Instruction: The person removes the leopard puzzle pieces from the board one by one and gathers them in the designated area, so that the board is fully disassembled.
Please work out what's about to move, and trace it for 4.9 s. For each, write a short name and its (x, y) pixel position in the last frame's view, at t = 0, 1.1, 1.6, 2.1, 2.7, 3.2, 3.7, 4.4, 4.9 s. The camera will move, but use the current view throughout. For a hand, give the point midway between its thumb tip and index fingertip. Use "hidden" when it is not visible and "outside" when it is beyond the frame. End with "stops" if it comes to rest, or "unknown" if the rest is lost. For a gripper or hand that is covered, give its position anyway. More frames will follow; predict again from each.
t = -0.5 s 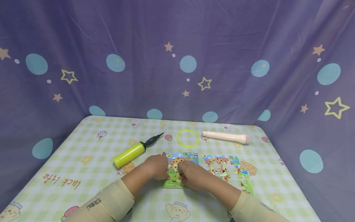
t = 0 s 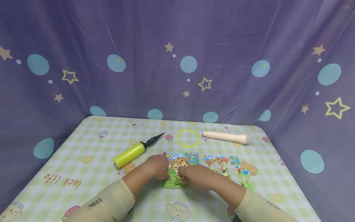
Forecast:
green leopard puzzle piece: hidden (222, 183) (229, 189) stops
green leopard puzzle piece: hidden (182, 180) (182, 180) (182, 180) (182, 180) (177, 178) (177, 177) (185, 177) (207, 186)
right hand: (178, 182) (217, 181) (224, 186) (223, 184) (190, 171) (169, 177) (169, 179) (181, 169) (201, 180)

